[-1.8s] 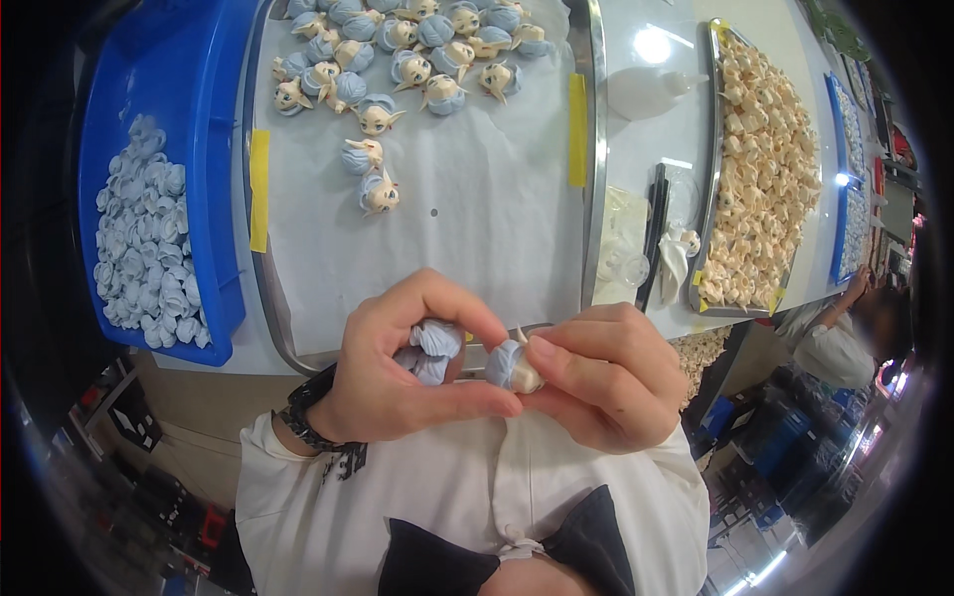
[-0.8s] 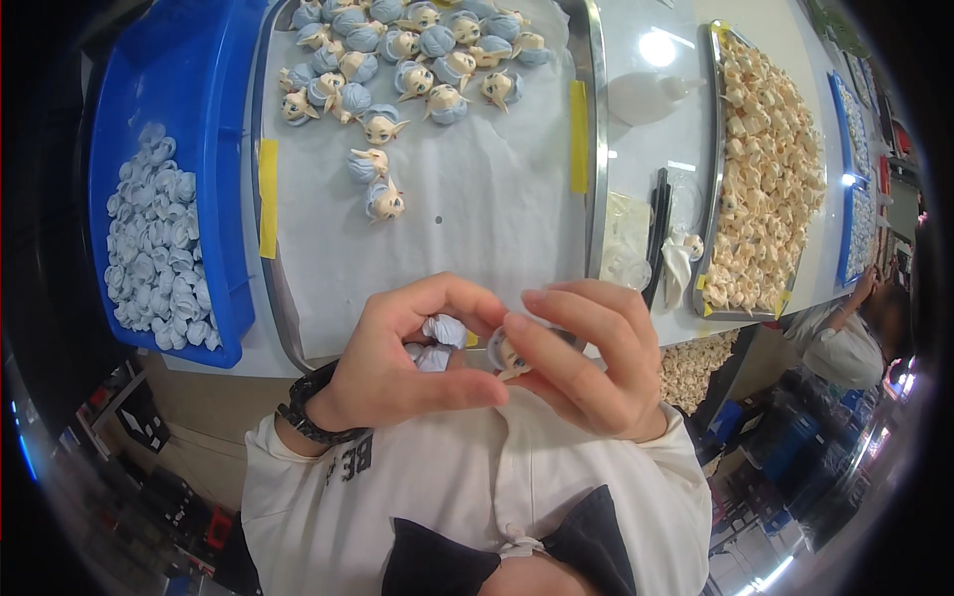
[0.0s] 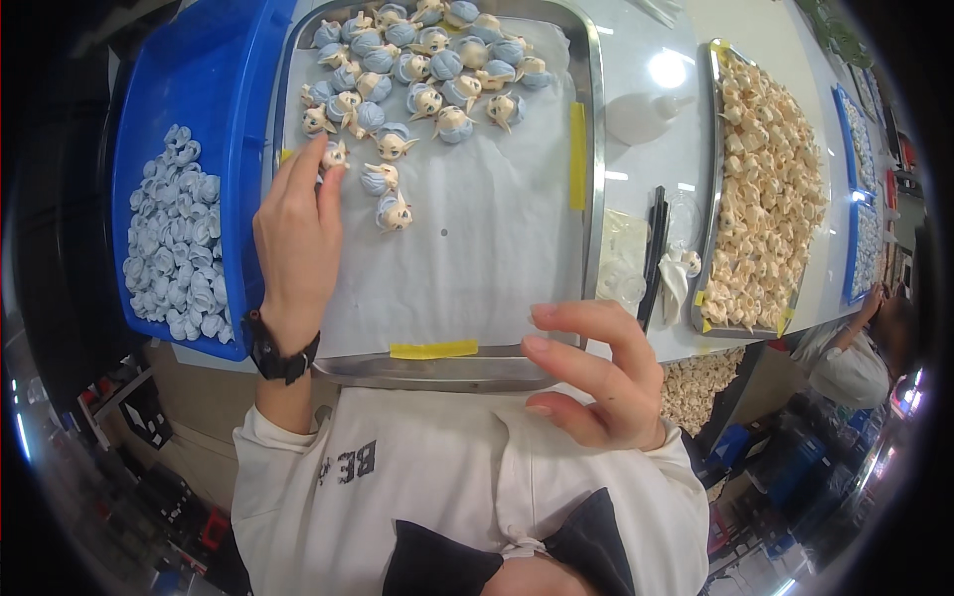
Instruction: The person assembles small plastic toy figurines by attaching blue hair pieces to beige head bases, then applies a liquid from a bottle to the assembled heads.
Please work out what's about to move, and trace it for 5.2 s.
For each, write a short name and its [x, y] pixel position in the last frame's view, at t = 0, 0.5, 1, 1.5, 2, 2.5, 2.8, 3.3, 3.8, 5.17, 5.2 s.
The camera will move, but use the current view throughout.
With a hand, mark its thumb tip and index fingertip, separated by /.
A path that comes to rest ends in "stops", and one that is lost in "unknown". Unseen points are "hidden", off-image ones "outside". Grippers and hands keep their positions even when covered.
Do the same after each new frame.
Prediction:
beige doll head: hidden hidden [771, 312] [544, 381] [573, 387] [667, 378] [674, 320] [638, 298] [637, 299] [548, 377] [548, 377]
blue hair piece: [324, 153] [339, 134] stops
blue hair piece: hidden [482, 325] [482, 310] [511, 373] [517, 357] [512, 370] [516, 363] [510, 341] [507, 357] [534, 365] [533, 366]
bunch of blue hair pieces: [442, 356] [444, 366] [456, 356] [472, 370] [479, 354] [468, 374] [461, 386] [476, 366] [478, 339] [476, 352] [475, 354]
left hand: [334, 167]/[324, 141] [447, 279]/[521, 295] [457, 262]/[519, 314] [529, 390]/[545, 354] [523, 382]/[559, 327] [498, 342]/[541, 340] [511, 341]/[545, 351] [489, 295]/[538, 325] [491, 316]/[533, 311] [530, 385]/[527, 354] [529, 385]/[523, 355]
right hand: [531, 399]/[536, 336] [740, 289]/[753, 277] [758, 317]/[770, 313] [555, 393]/[570, 359] [546, 393]/[588, 363] [649, 404]/[661, 399] [663, 331]/[692, 309] [637, 314]/[652, 286] [627, 316]/[654, 289] [524, 387]/[563, 338] [523, 388]/[561, 340]

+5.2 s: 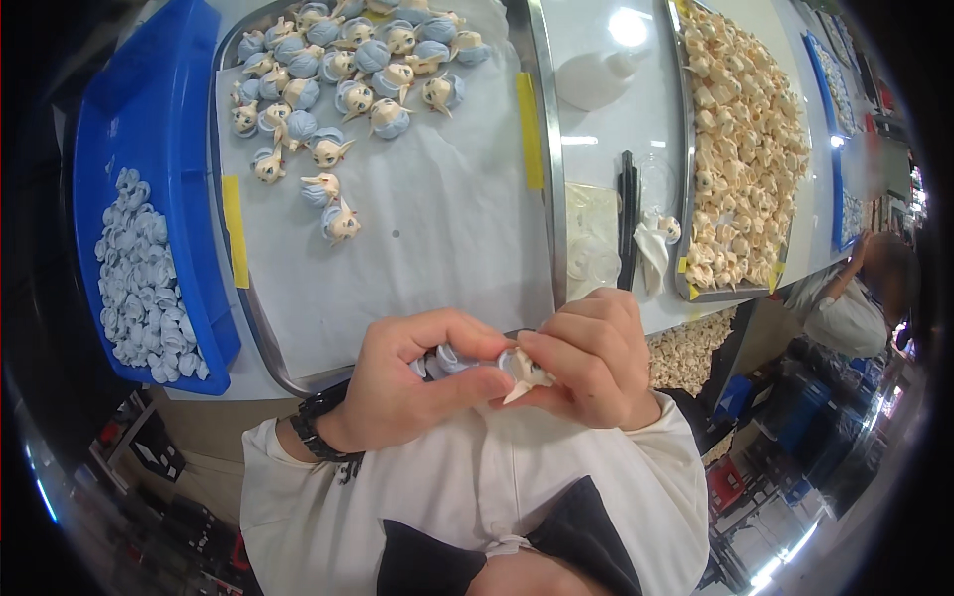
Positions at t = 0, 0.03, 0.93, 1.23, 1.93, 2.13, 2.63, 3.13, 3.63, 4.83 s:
beige doll head: [525, 372] [526, 372] [237, 179] [255, 231] stops
beige doll head: hidden hidden hidden hidden [743, 255] [729, 334] [540, 358] [662, 350] [622, 273] [638, 303]
blue hair piece: [508, 362] [508, 364] [230, 181] [266, 225] stops
blue hair piece: hidden hidden hidden hidden [493, 343] [510, 366] [508, 381] [506, 373] [491, 335] [489, 359]
bunch of blue hair pieces: [441, 362] [440, 364] [219, 235] [348, 340] [434, 361] [449, 368] [455, 393] [443, 384] [423, 355] [423, 354]
left hand: [502, 390]/[496, 356] [501, 390]/[492, 357] [235, 199]/[208, 177] [325, 328]/[354, 232] [478, 365]/[510, 338] [492, 377]/[519, 326] [502, 403]/[524, 348] [498, 412]/[518, 333] [472, 360]/[498, 311] [462, 346]/[481, 333]
right hand: [497, 391]/[532, 336] [497, 392]/[530, 338] [672, 562]/outside [758, 363]/[763, 369] [743, 254]/[748, 252] [731, 336]/[731, 322] [528, 376]/[535, 371] [618, 363]/[656, 336] [616, 293]/[625, 261] [612, 320]/[652, 285]

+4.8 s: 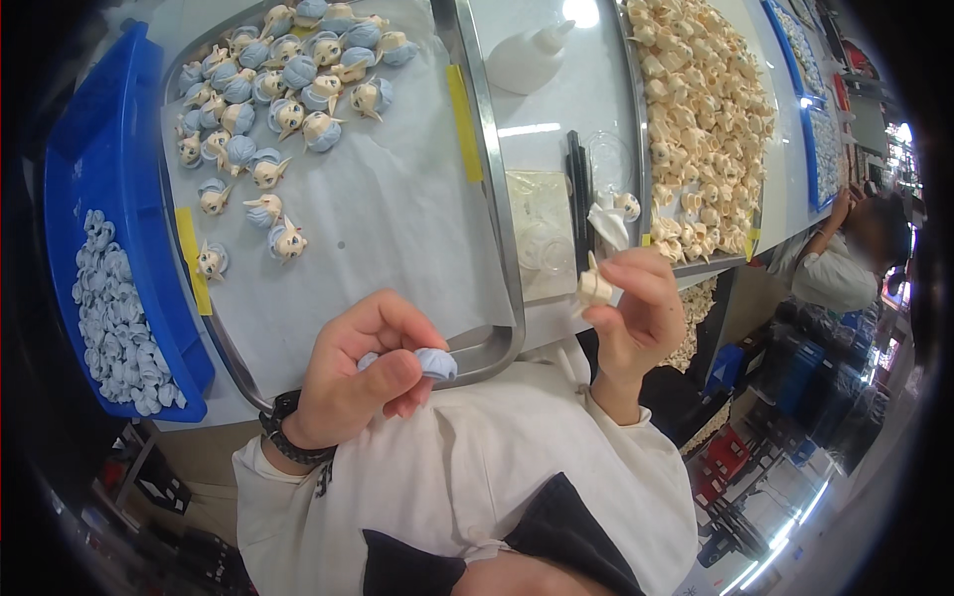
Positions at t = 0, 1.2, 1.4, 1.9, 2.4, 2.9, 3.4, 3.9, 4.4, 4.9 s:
beige doll head: [593, 288] [468, 369] [458, 371] [232, 224] [234, 202] stops
beige doll head: hidden hidden hidden hidden [735, 232] [489, 379] [478, 370] [573, 260] [559, 258] [516, 374]
blue hair piece: [434, 364] [453, 362] [449, 364] [224, 230] [229, 192] stops
blue hair piece: hidden hidden hidden hidden hidden hidden hidden [431, 337] [463, 352] [468, 364]
blue hair piece: hidden hidden hidden hidden hidden hidden hidden [375, 360] [379, 365] [396, 390]
bunch of blue hair pieces: [371, 364] [398, 380] [395, 377] [223, 274] [228, 321] [412, 405] [403, 390] hidden hidden hidden
left hand: [406, 352]/[430, 336] [470, 386]/[467, 340] [454, 396]/[453, 345] [242, 229]/[226, 200] [277, 284]/[245, 226] [487, 409]/[469, 379] [464, 393]/[458, 381] [413, 361]/[443, 298] [432, 365]/[456, 288] [462, 391]/[449, 344]
right hand: [569, 308]/[607, 267] [456, 399]/[473, 351] [473, 430]/[469, 374] [688, 214]/[700, 197] [721, 231]/[726, 221] [479, 410]/[482, 334] [479, 408]/[475, 353] [577, 278]/[583, 243] [554, 277]/[573, 244] [504, 420]/[527, 347]

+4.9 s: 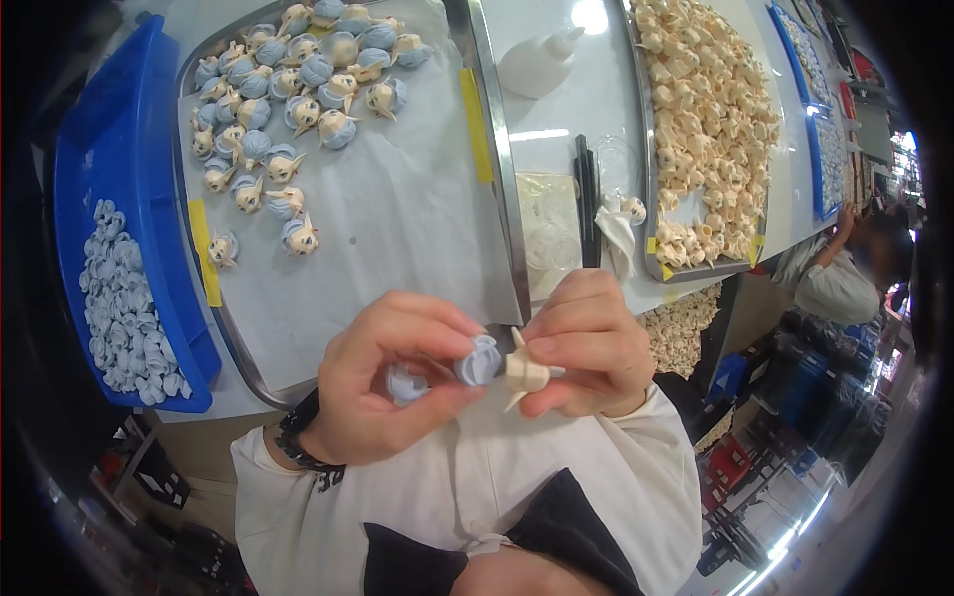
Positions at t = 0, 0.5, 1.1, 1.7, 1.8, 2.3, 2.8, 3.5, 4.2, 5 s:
beige doll head: [525, 371] [507, 366] [482, 395] [248, 232] stops
beige doll head: hidden hidden hidden hidden hidden [726, 227] [529, 409] [485, 387] [620, 264] [577, 260]
blue hair piece: [477, 361] [485, 362] [466, 392] [240, 226] stops
blue hair piece: [405, 383] [400, 393] [399, 380] [230, 293] [267, 340] [398, 330] [438, 382] [451, 370] [464, 357] [454, 351]
left hand: [471, 386]/[460, 339] [467, 385]/[468, 357] [481, 439]/[455, 369] [263, 260]/[228, 215] [287, 306]/[265, 233] [360, 280]/[442, 267] [450, 427]/[483, 385] [451, 389]/[469, 372] [446, 385]/[468, 302] [438, 377]/[463, 329]
right hand: [511, 416]/[536, 344] [486, 413]/[509, 335] [475, 392]/[479, 353] [699, 244]/[719, 221] [684, 249]/[702, 225] [719, 232]/[735, 223] [520, 432]/[494, 391] [480, 410]/[493, 362] [605, 281]/[633, 243] [561, 278]/[597, 253]

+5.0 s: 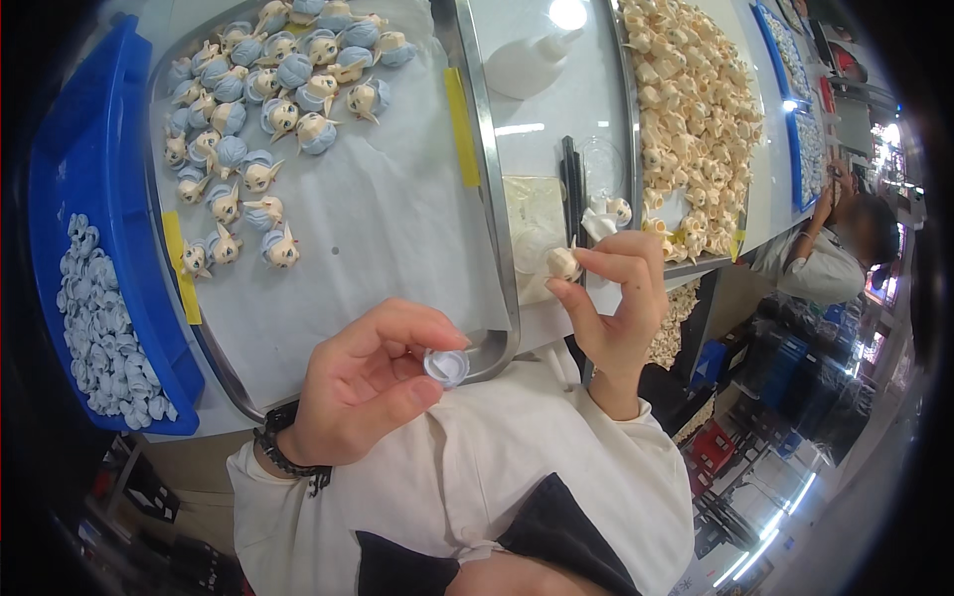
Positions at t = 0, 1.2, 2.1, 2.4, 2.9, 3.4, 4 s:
beige doll head: [563, 264] [564, 270] [476, 375] [457, 371] [261, 308] [245, 274] [245, 274]
blue hair piece: [446, 365] [448, 362] [459, 370] [458, 355] [256, 294] [243, 260] [243, 260]
left hand: [430, 391]/[453, 341] [424, 385]/[451, 333] [432, 401]/[442, 359] [464, 407]/[466, 326] [305, 318]/[258, 272] [265, 292]/[233, 249] [83, 201]/[76, 192]
right hand: [547, 282]/[583, 257] [570, 281]/[588, 263] [463, 393]/[492, 359] [458, 373]/[470, 362] [709, 230]/[723, 211] [689, 220]/[697, 212] [724, 235]/[729, 225]

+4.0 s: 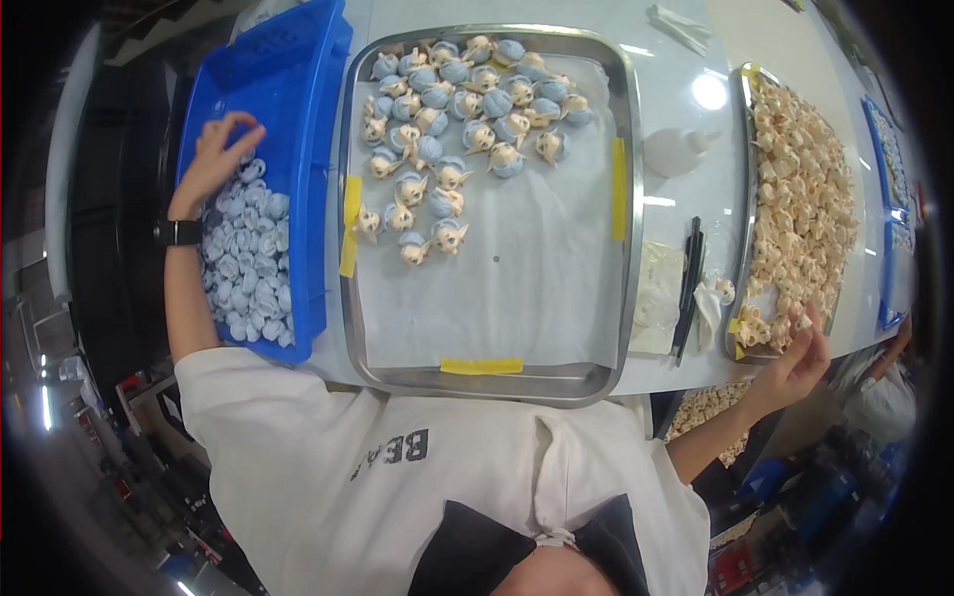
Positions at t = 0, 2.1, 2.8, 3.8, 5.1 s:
translucent squeeze bottle: [674, 150] [716, 379] hidden [714, 377] [714, 374]
left hand: [252, 135]/[244, 124] [239, 152]/[230, 155] [244, 154]/[234, 157] [245, 151]/[233, 153] [236, 148]/[228, 147]
right hand: [808, 332]/[814, 324] [700, 394]/[720, 351] unknown

